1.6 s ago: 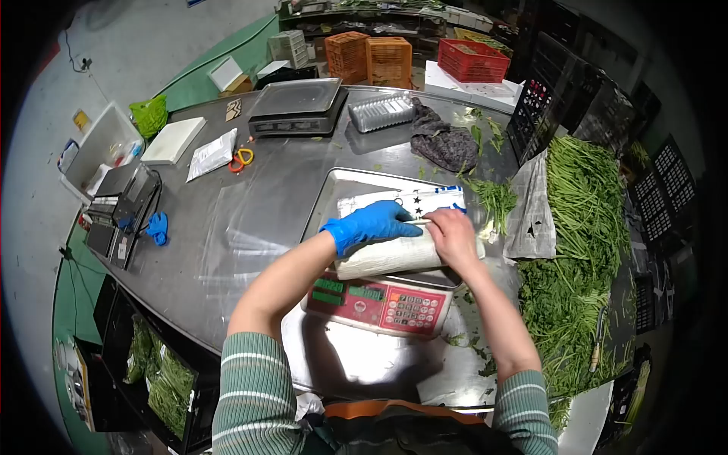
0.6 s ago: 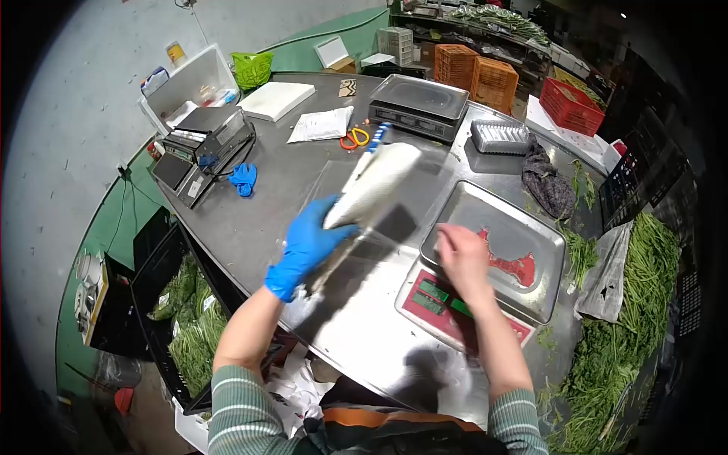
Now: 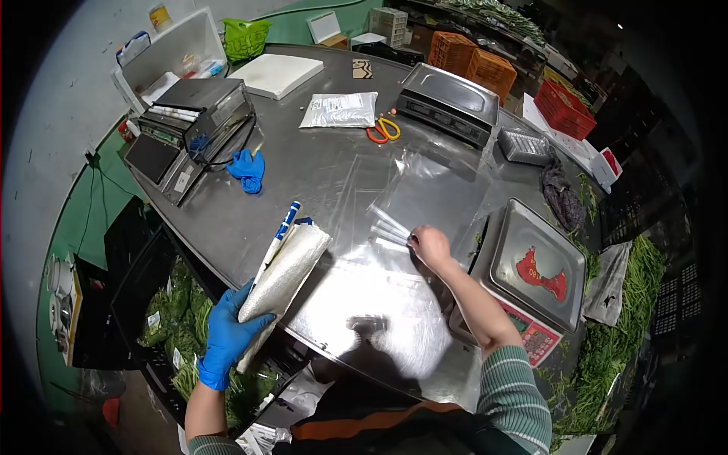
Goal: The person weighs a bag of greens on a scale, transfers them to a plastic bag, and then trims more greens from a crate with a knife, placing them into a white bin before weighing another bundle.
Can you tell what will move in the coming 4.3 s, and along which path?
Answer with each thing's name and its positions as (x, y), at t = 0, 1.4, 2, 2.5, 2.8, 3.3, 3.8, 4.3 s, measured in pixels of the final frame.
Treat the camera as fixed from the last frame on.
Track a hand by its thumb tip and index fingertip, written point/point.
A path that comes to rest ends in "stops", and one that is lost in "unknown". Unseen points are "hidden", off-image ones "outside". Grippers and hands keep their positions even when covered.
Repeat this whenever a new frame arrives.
white printed sack sheet: (280, 276) (364, 290) (406, 277) (385, 295) (581, 110) (528, 226) stops
bunch of leafy greens: hidden (376, 350) (395, 253) (381, 270) (397, 267) (377, 296) (377, 296) (362, 297)
clear plastic bag: (415, 216) (363, 275) (403, 282) (390, 302) (403, 288) (384, 307) (374, 300) (363, 299)
left hand: (272, 318)/(254, 282) (353, 310)/(339, 296) (337, 264)/(355, 225) (341, 274)/(360, 247) (372, 233)/(394, 202) (321, 328)/(349, 302) (372, 362)/(383, 351) (348, 353)/(356, 338)
right hand: (413, 240)/(416, 240) (376, 335)/(378, 302) (462, 251)/(444, 264) (448, 298)/(433, 279) (675, 198)/(686, 181) (494, 325)/(490, 317) (414, 363)/(417, 361) (423, 335)/(413, 329)

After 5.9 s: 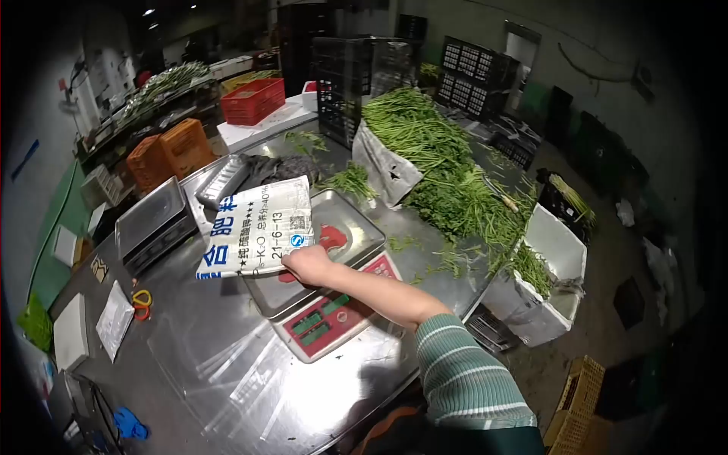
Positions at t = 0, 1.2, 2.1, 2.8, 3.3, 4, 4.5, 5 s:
white printed sack sheet: (259, 231) (334, 208) stops
bunch of long-stemmed leafy greens: hidden (417, 135) (426, 131) (430, 130) (451, 80) (470, 167) (486, 193) (513, 240)
left hand: (222, 453)/(203, 448) (433, 170)/(427, 162) (417, 146)/(405, 137) (422, 147)/(404, 133) (442, 90)/(435, 88) (464, 197)/(451, 172) (495, 225)/(482, 206) (497, 215)/(518, 200)
right hand: (298, 266)/(303, 264) (412, 150)/(399, 133) (420, 138)/(416, 126) (421, 151)/(409, 144) (411, 145)/(402, 139) (465, 171)/(455, 173) (486, 202)/(477, 204) (513, 241)/(509, 246)

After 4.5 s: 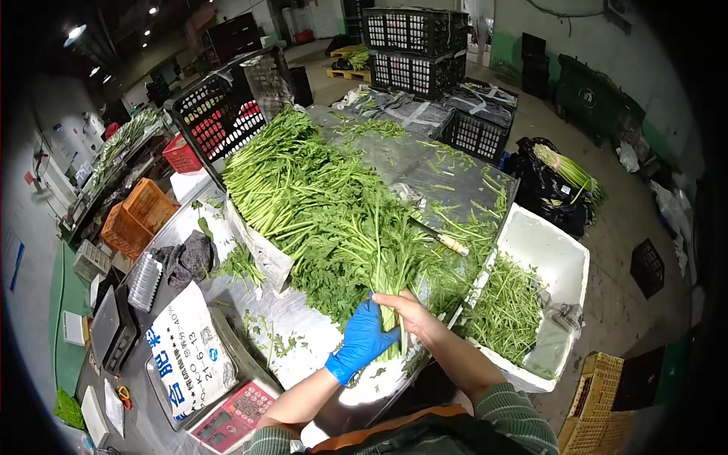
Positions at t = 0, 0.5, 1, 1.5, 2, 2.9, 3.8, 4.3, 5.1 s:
bunch of long-stemmed leafy greens: (383, 273) (418, 363) (403, 366) (431, 251) (486, 270) (494, 297) (467, 247) (498, 275) (534, 285)
curved knife with wooden handle: (441, 238) (441, 238) (441, 238) (448, 235) (519, 254) (518, 315) (481, 272) (455, 243) (455, 243)
left hand: (397, 326)/(376, 296) (391, 319)/(425, 296) (390, 366)/(407, 339) (412, 250)/(418, 253) (462, 268)/(474, 266) (502, 293)/(505, 296) (476, 234)/(473, 212) (514, 272)/(514, 251) (516, 319)/(512, 309)
right hand: (376, 296)/(370, 292) (411, 367)/(406, 373) (421, 375)/(404, 370) (458, 246)/(456, 243) (520, 279)/(523, 267) (516, 318)/(517, 316) (473, 248)/(479, 228) (479, 290)/(480, 269) (540, 283)/(539, 276)

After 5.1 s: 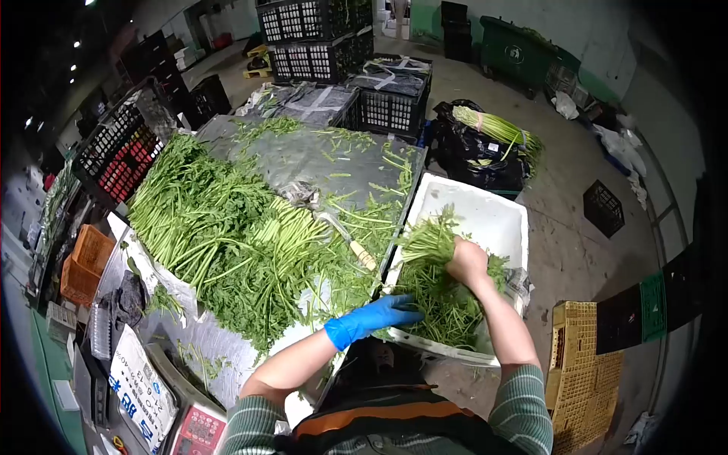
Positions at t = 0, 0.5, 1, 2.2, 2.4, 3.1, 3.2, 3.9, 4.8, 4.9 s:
bunch of long-stemmed leafy greens: (444, 267) (360, 282) (356, 298) (247, 339) (120, 359) (148, 408) stops
bunch of long-stemmed leafy greens: hidden hidden hidden hidden hidden (198, 224) (196, 224) (189, 209) (201, 216) (197, 211)
left hand: (419, 314)/(418, 299) (376, 290)/(374, 262) (371, 303)/(372, 277) (227, 373)/(228, 335) (130, 389)/(113, 367) (129, 380)/(118, 363) (134, 371)/(124, 354) (196, 288)/(192, 273) (181, 273)/(173, 258) (176, 264)/(165, 247)
right hand: (454, 263)/(452, 254) (402, 259)/(405, 230) (397, 273)/(395, 232) (363, 273)/(351, 266) (423, 252)/(417, 221) (181, 242)/(175, 240) (183, 241)/(179, 239) (175, 219)/(172, 217) (188, 229)/(176, 227) (182, 227)/(172, 219)

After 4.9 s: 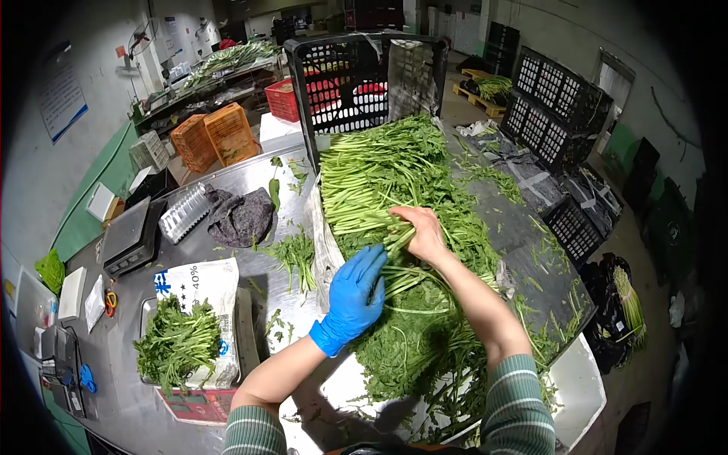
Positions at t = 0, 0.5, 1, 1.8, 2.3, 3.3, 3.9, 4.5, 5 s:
bunch of long-stemmed leafy greens: (430, 234) (445, 214) (576, 237) (576, 348) (505, 377) (438, 395) (429, 404) stops
left hand: (379, 280)/(384, 255) (400, 230)/(387, 203) (399, 234)/(383, 206) (522, 311)/(520, 274) (531, 361)/(532, 340) (433, 406)/(449, 404) (418, 408)/(432, 408) (414, 405)/(430, 404) (419, 401)/(435, 398)
right hand: (398, 232)/(394, 216) (450, 210)/(452, 208) (649, 211)/(644, 211) (663, 278)/(657, 275) (548, 300)/(539, 271) (458, 375)/(448, 372) (477, 374)/(475, 380) (490, 360)/(486, 358) (457, 387)/(468, 369)

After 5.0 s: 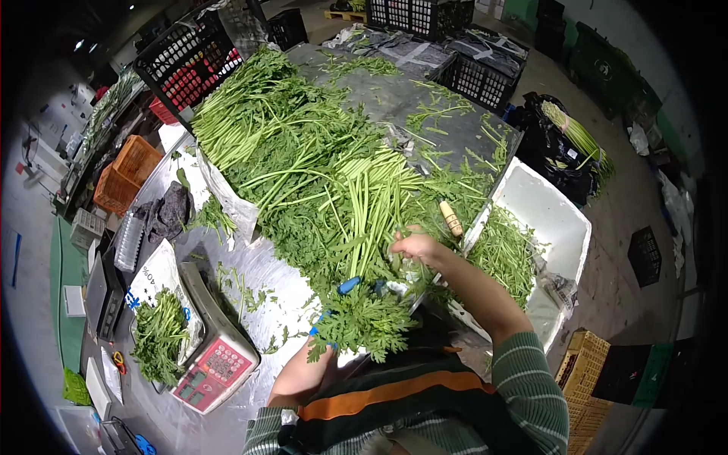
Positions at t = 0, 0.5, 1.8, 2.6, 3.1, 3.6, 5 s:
bunch of long-stemmed leafy greens: (364, 273) (364, 274) (372, 276) (382, 270) (374, 194) (482, 185) (476, 181)
curved knife with wooden handle: (444, 206) (444, 206) hidden (444, 207) (512, 222) (535, 228) hidden
left hand: (355, 274)/(372, 267) (359, 274)/(373, 267) (370, 275)/(389, 269) (403, 283)/(405, 280) (395, 211)/(396, 203) (505, 180)/(496, 171) (489, 153)/(491, 151)
right hand: (392, 249)/(399, 230) (413, 231)/(414, 234) (447, 198)/(445, 205) (447, 218)/(454, 217) (534, 243)/(537, 239) (532, 254)/(535, 244) (485, 208)/(491, 200)

